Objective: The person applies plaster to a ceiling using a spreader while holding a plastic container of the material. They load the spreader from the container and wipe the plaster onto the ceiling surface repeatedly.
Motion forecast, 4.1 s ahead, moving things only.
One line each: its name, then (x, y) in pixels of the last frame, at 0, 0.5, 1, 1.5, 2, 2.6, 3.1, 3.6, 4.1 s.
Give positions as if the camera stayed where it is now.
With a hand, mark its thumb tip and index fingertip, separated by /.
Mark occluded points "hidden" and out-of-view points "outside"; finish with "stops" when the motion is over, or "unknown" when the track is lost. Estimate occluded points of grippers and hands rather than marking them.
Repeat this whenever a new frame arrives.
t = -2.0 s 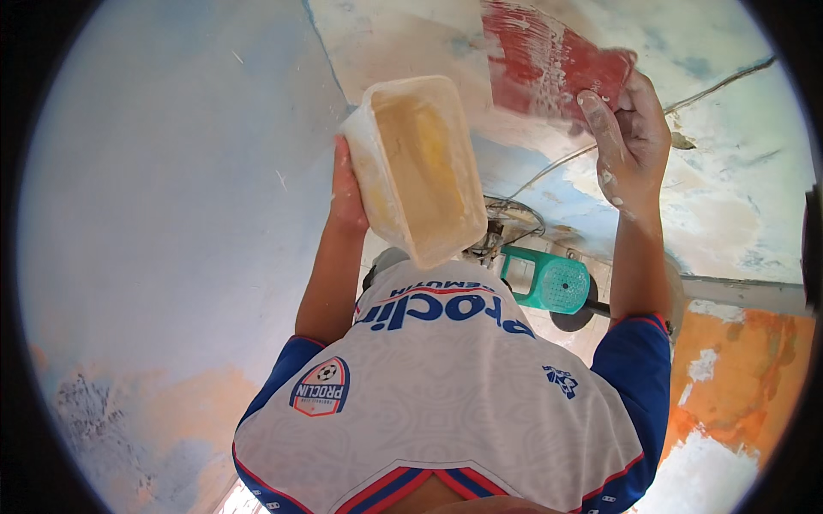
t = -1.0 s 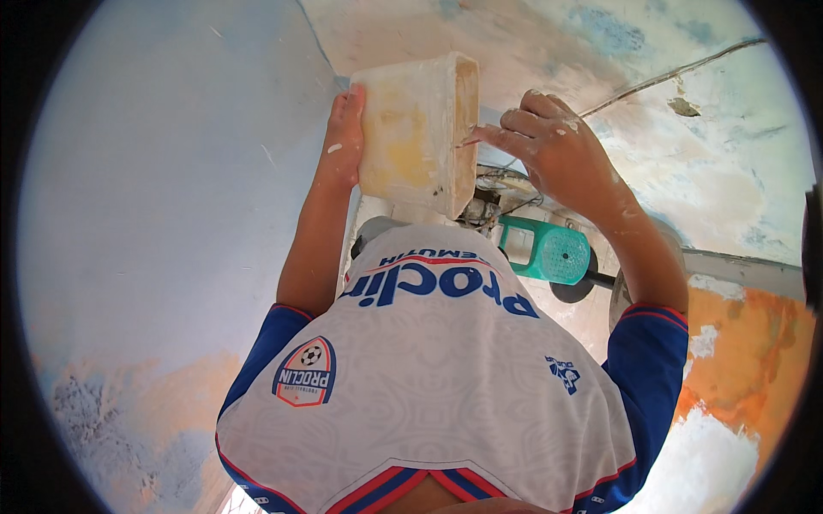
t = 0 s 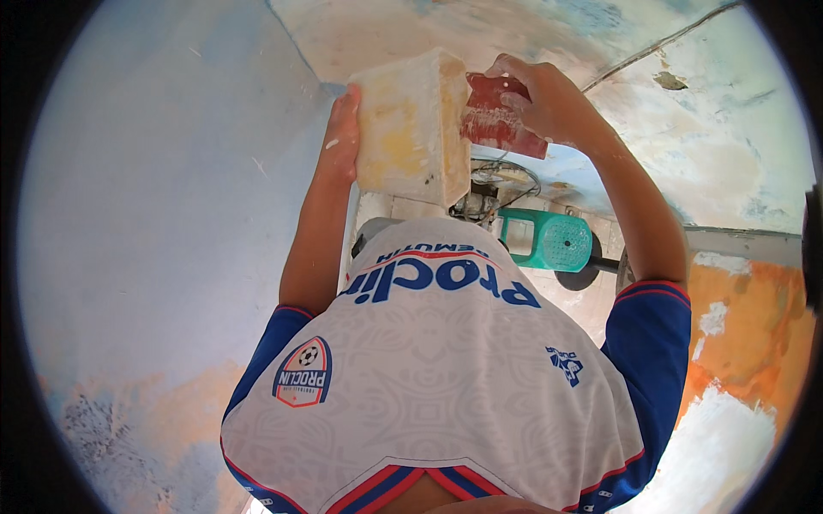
cream rectangular plastic tub: (411, 126) (409, 114) (404, 116) (402, 118) (400, 113) (352, 134) (303, 180) (289, 189) (293, 196)
red plaster spreader: (499, 116) (500, 142) (489, 144) (494, 164) (486, 141) (477, 100) (464, 43) (442, 52) (447, 42)
left hand: (355, 84)/(381, 92) (339, 82)/(379, 76) (326, 95)/(361, 79) (332, 96)/(374, 83) (334, 99)/(375, 83) (297, 138)/(333, 116) (261, 175)/(285, 153) (248, 188)/(268, 168) (245, 199)/(270, 174)
right hand: (511, 95)/(497, 76) (507, 123)/(494, 103) (497, 129)/(485, 109) (499, 139)/(489, 117) (503, 120)/(495, 111) (490, 104)/(490, 92) (437, 50)/(450, 33) (414, 60)/(430, 44) (424, 55)/(438, 35)

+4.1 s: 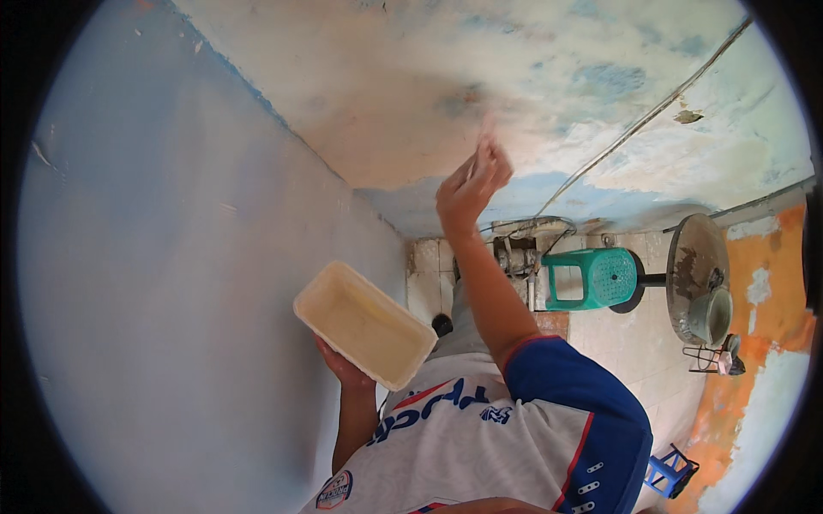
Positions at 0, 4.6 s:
red plaster spreader: (485, 144) (367, 347)
left hand: (317, 337)/(335, 307) (287, 341)/(305, 298)
right hand: (464, 161)/(475, 139) (392, 347)/(372, 324)

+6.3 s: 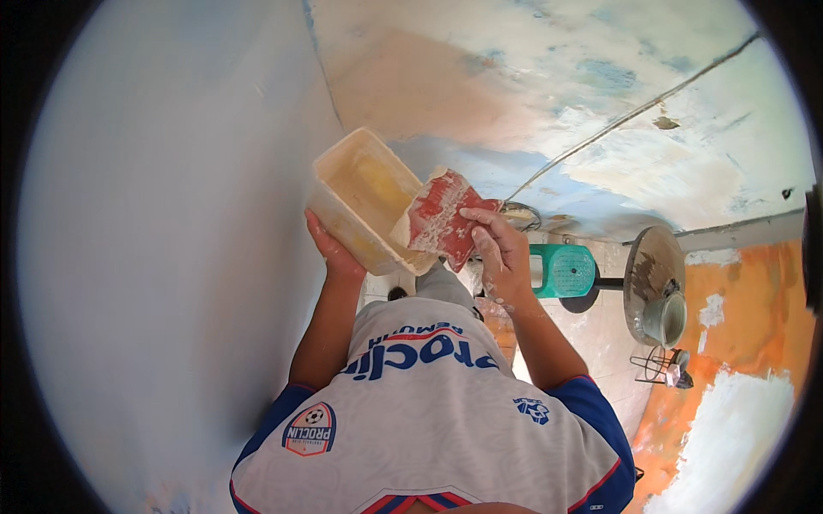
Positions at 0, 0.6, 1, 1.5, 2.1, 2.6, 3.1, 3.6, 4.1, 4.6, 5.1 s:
cream rectangular plastic tub: (373, 200) (392, 180) (378, 206) (367, 232) (364, 240) (349, 244) (355, 254) (364, 257) stops
red plaster spreader: (447, 218) (493, 173) (485, 96) (486, 108) (486, 93) (528, 100) (521, 102) (453, 96) (421, 78) (421, 75) (423, 64)
left hand: (305, 211)/(339, 181) (316, 188)/(351, 159) (303, 217)/(332, 183) (295, 241)/(323, 210) (293, 248)/(321, 218) (277, 255)/(303, 219) (283, 261)/(310, 225) (292, 257)/(322, 224) stops
right hand: (473, 237)/(467, 213) (506, 185)/(514, 170) (497, 105)/(503, 103) (497, 120)/(502, 115) (497, 100)/(501, 99) (536, 109)/(536, 109) (526, 113)/(526, 112) (464, 107)/(468, 102) (434, 91)/(439, 83) (440, 85)/(448, 79) (430, 74)/(437, 70)

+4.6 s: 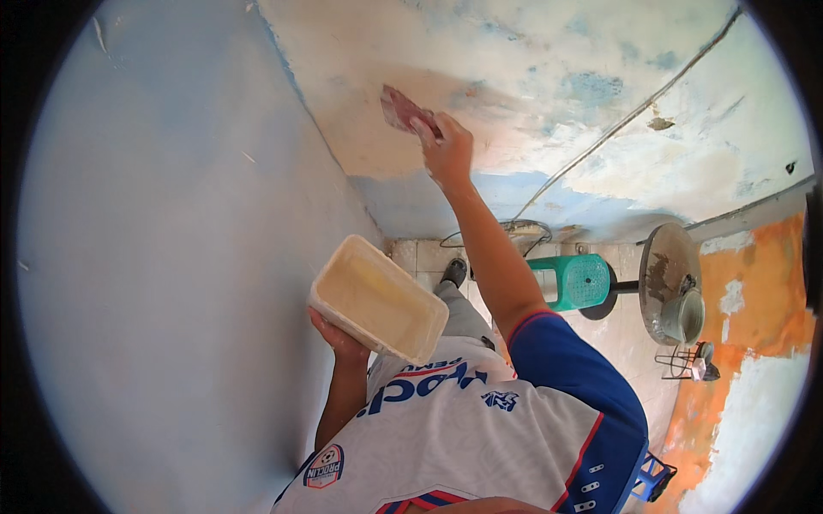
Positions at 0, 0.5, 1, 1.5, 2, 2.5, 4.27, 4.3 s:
cream rectangular plastic tub: (378, 301) (373, 299) (370, 301) (367, 303) (370, 294) (373, 295) (378, 270) (379, 267)
red plaster spreader: (408, 113) (408, 102) (422, 124) (445, 133) (460, 126) (486, 128) (459, 102) (468, 100)
right hand: (427, 121)/(434, 113) (415, 112)/(422, 106) (443, 133)/(450, 127) (455, 143)/(459, 137) (471, 135)/(476, 128) (495, 140)/(500, 134) (483, 111)/(487, 107) (480, 109)/(485, 104)

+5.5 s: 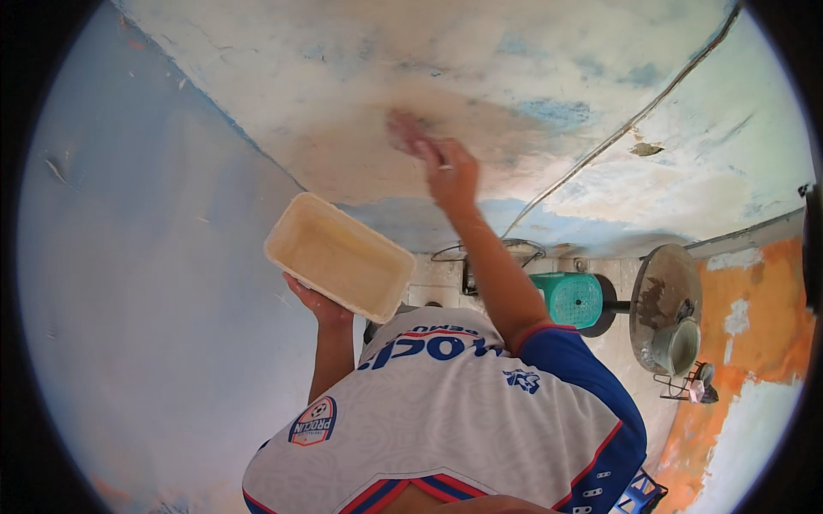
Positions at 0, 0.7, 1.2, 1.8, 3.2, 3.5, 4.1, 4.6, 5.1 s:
cream rectangular plastic tub: (339, 257) (337, 283) (339, 272) (342, 260) (334, 253) (343, 247) (352, 249) (346, 258) (349, 262)
red plaster spreader: (411, 136) (504, 156) (516, 158) (515, 154) (523, 137) (473, 157) (537, 134) (556, 140) (551, 152)
left hand: (284, 275)/(308, 239) (282, 302)/(299, 269) (282, 286)/(303, 251) (284, 272)/(309, 238) (279, 263)/(305, 227) (289, 252)/(315, 221) (297, 254)/(326, 224) (293, 268)/(318, 236) (295, 273)/(320, 239)
right hand: (423, 146)/(430, 141) (512, 164)/(516, 160) (526, 168)/(528, 164) (515, 167)/(519, 163) (533, 141)/(536, 137) (488, 169)/(497, 164) (549, 141)/(553, 134) (570, 146)/(571, 141) (560, 158)/(559, 150)

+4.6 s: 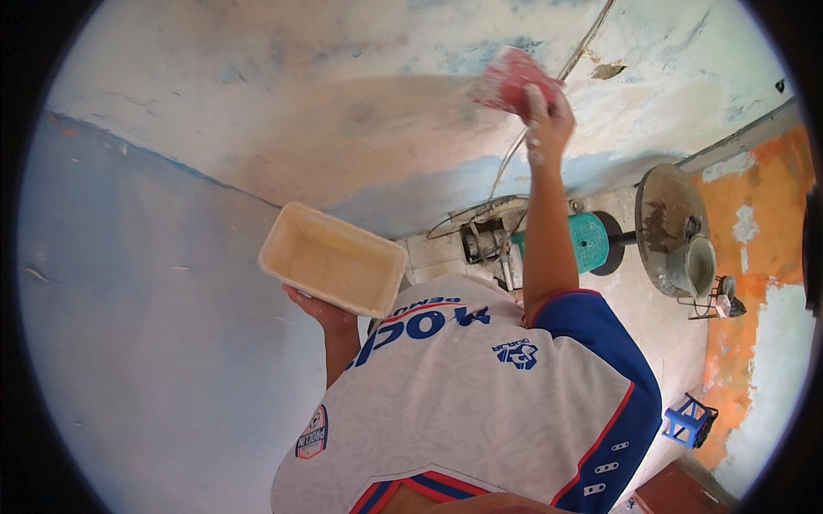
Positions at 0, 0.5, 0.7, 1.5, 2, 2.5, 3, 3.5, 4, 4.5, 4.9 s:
cream rectangular plastic tub: (333, 260) (337, 263) (337, 263) (328, 260) (318, 249) (312, 252) (340, 246) (370, 247) (401, 264) (371, 266) (328, 278)
red plaster spreader: (514, 85) (512, 98) (486, 85) (437, 96) (490, 80) (504, 89) (551, 71) (554, 81) (542, 98) (507, 122) (442, 141)
left hand: (283, 284)/(300, 246) (287, 288)/(303, 249) (290, 291)/(306, 254) (277, 283)/(295, 248) (266, 268)/(285, 234) (262, 271)/(280, 237) (291, 259)/(309, 224) (326, 269)/(336, 228) (361, 290)/(365, 253) (328, 301)/(331, 262) (282, 307)/(291, 270)
right hand: (530, 87)/(530, 82) (523, 101)/(519, 95) (502, 90)/(502, 84) (456, 100)/(458, 95) (504, 83)/(505, 78) (518, 93)/(518, 88) (566, 77)/(567, 73) (569, 88)/(565, 86) (541, 109)/(539, 102) (507, 134)/(510, 133) (449, 144)/(455, 142)

